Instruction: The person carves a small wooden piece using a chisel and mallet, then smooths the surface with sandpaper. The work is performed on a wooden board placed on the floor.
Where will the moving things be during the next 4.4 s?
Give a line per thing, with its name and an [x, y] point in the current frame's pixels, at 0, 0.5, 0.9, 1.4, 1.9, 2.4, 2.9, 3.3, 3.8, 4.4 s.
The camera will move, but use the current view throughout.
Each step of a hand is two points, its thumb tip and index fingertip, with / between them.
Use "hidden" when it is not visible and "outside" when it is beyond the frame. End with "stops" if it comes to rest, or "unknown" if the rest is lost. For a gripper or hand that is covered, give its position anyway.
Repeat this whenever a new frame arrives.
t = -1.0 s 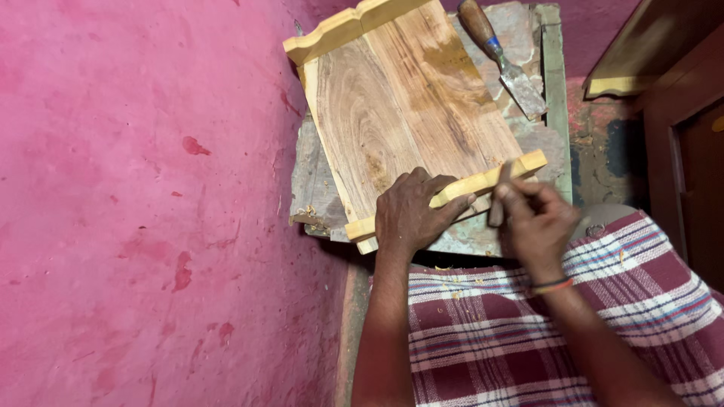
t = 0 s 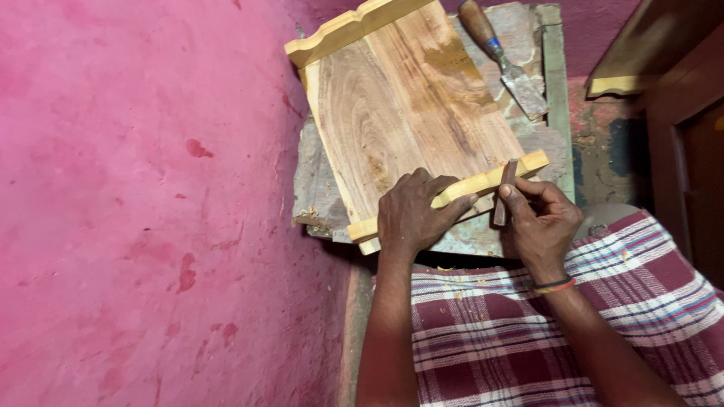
narrow brown folded sandpaper strip: [505, 192] [489, 206] [503, 189] [492, 202] [489, 206] [504, 191] [501, 194] [522, 192] [497, 194] [496, 194]
right hand: [502, 194]/[507, 188] [496, 198]/[500, 191] [502, 193]/[506, 187] [498, 193]/[504, 188] [496, 195]/[499, 187] [505, 192]/[509, 187] [505, 190]/[509, 182] [529, 187]/[529, 183] [495, 192]/[500, 181] [496, 193]/[500, 182]

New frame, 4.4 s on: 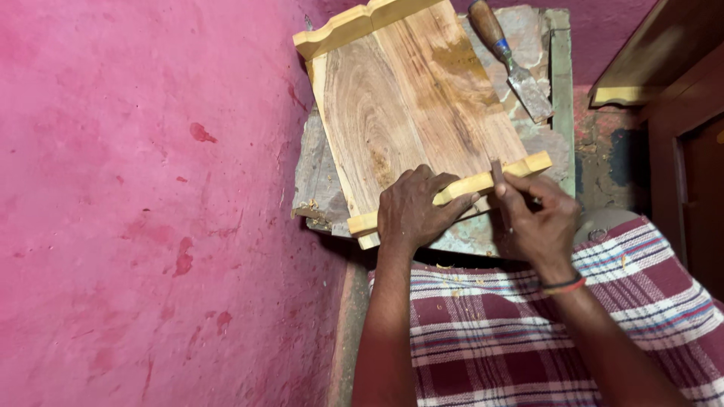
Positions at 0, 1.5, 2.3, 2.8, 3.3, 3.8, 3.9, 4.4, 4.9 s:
narrow brown folded sandpaper strip: [502, 196] [501, 191] [499, 207] [498, 201] [499, 190] [489, 207] [497, 193] [492, 210] [499, 196]

